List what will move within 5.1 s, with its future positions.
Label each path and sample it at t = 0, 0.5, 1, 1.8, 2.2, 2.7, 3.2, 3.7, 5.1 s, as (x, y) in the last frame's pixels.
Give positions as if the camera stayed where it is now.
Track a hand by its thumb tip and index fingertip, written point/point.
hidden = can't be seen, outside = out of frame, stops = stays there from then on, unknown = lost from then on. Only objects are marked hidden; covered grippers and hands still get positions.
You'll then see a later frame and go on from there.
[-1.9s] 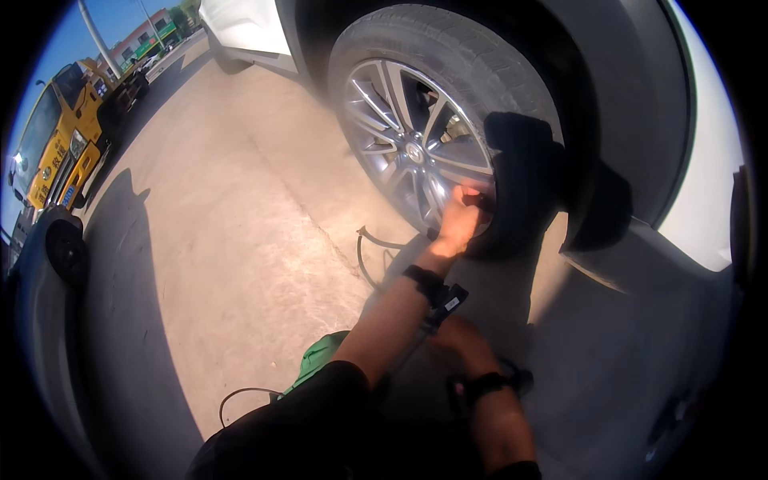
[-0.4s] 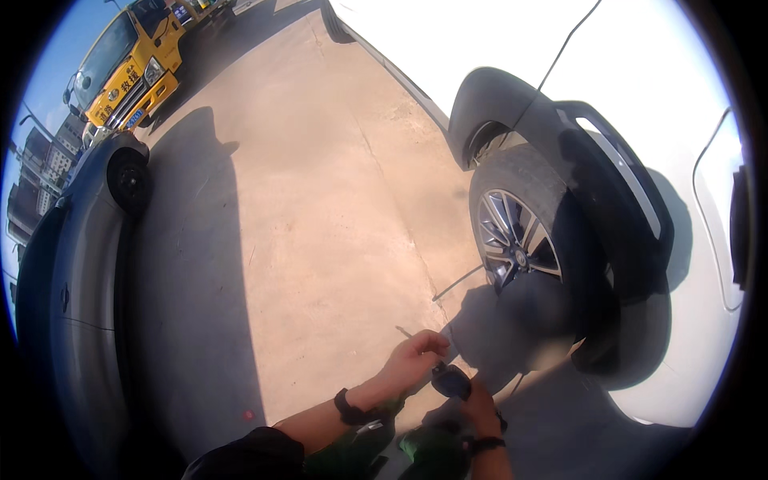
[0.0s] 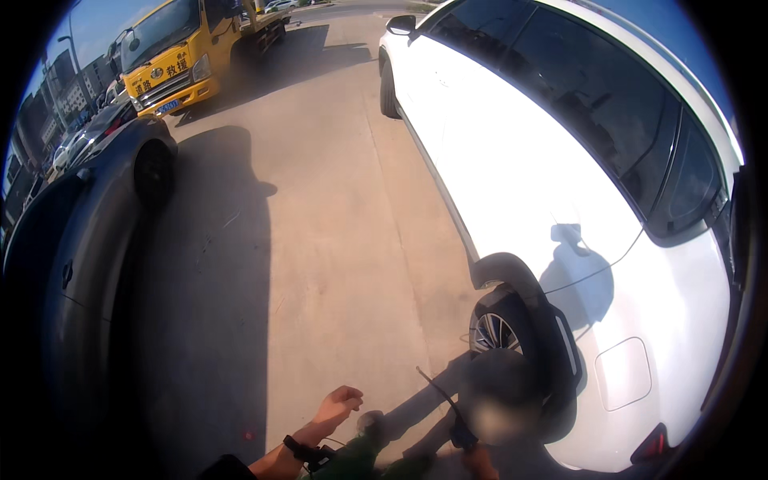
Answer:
blue digital tire inflator gauge with hose: (462, 434) (452, 338) (401, 192) (376, 111) (362, 77) (341, 68) (333, 60) (344, 71) (363, 112)
left hand: (358, 401)/(361, 397) (285, 273)/(290, 269) (238, 159)/(242, 161) (273, 77)/(276, 80) (292, 59)/(294, 62) (323, 47)/(324, 54) (331, 50)/(332, 50) (350, 56)/(350, 59) (388, 99)/(388, 102)
right hand: (464, 451)/(468, 447) (451, 361)/(454, 363) (409, 201)/(411, 200) (378, 114)/(380, 116) (361, 78)/(364, 80) (343, 67)/(344, 69) (333, 66)/(336, 69) (341, 82)/(344, 85) (363, 113)/(366, 116)

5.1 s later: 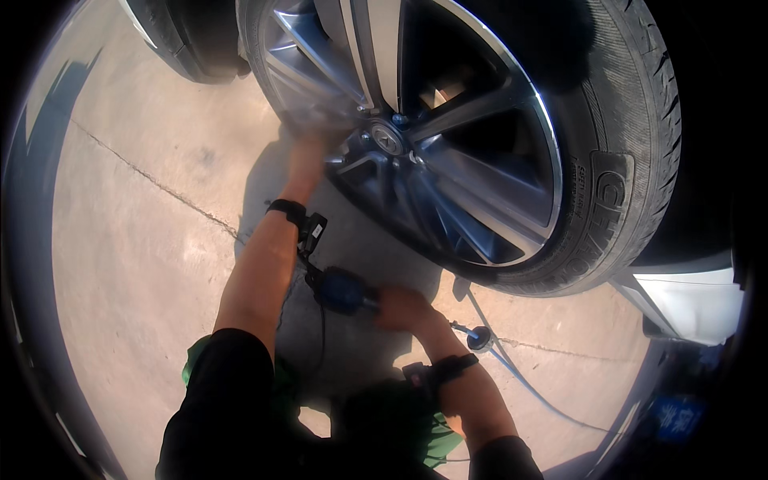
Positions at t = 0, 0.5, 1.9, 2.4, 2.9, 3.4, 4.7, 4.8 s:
left hand: (319, 131)/(316, 141) (331, 136)/(322, 139) (321, 124)/(315, 117) (319, 124)/(315, 124) (303, 131)/(305, 137) (306, 131)/(313, 149) (297, 134)/(297, 144) (308, 140)/(304, 143)
right hand: (382, 315)/(378, 299) (390, 317)/(386, 303) (380, 325)/(381, 309) (389, 322)/(387, 314) (380, 319)/(380, 311) (384, 316)/(383, 310) (387, 315)/(384, 301) (392, 311)/(391, 299)

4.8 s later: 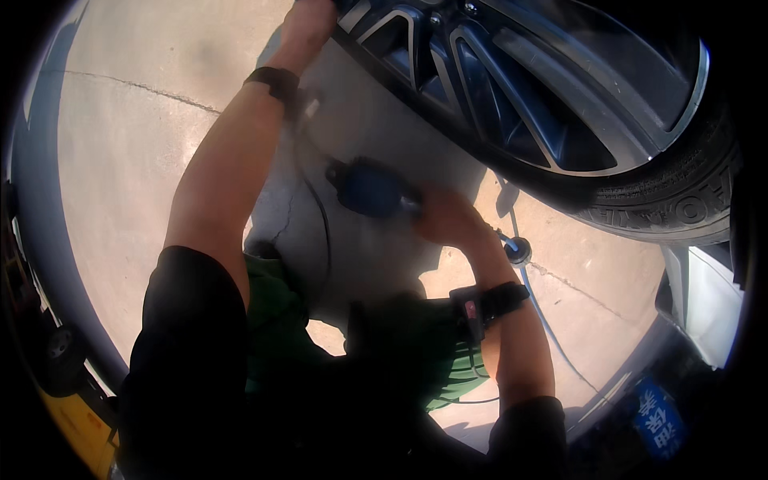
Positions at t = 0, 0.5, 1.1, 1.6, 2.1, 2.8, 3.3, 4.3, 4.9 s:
left hand: (322, 12)/(318, 17) (311, 17)/(314, 23) (316, 2)/(314, 11) (319, 9)/(316, 15) (319, 10)/(316, 15) outside/(314, 13) (316, 2)/(316, 13) stops
right hand: (421, 214)/(420, 199) (418, 214)/(423, 198) (417, 212)/(420, 208) (413, 217)/(421, 209) (412, 215)/(421, 209) (417, 216)/(420, 211) (417, 216)/(421, 210) (414, 211)/(409, 190) (417, 211)/(407, 190)

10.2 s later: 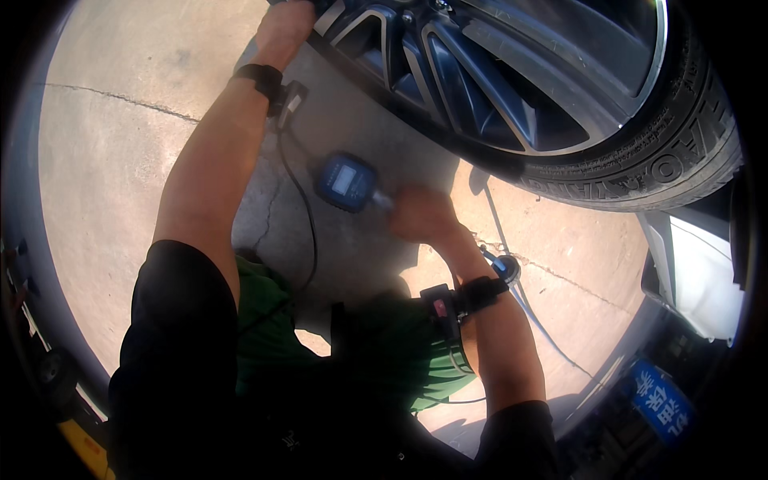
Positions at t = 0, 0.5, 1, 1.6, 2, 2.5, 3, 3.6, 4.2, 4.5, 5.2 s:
left hand: (298, 6)/(293, 17) (298, 8)/(293, 17) (300, 7)/(296, 21) (302, 1)/(296, 21) outside/(292, 17) outside/(294, 16) outside/(299, 20) outside/(297, 17) outside/(302, 18) outside/(305, 10) outside/(298, 16)

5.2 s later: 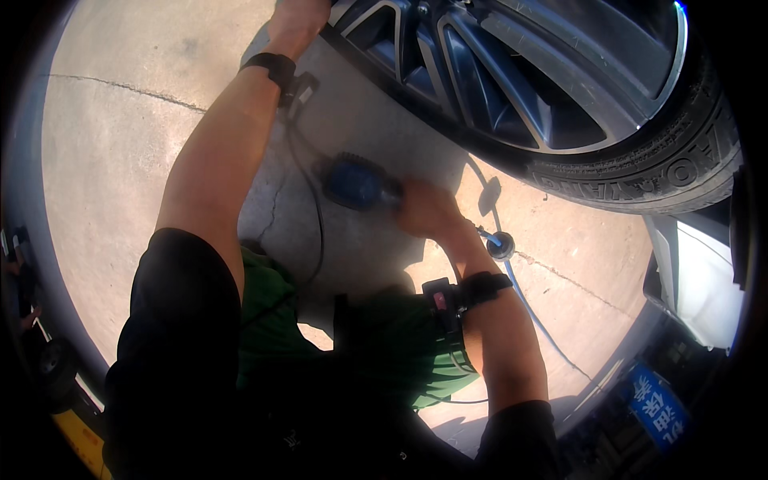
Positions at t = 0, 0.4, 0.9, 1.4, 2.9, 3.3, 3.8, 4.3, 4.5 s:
left hand: outside/(308, 9) outside/(310, 9) outside/(317, 1) (317, 3)/(314, 5) outside/(311, 8) outside/(311, 7) outside/(309, 8) (310, 18)/(296, 32) (285, 31)/(272, 31)

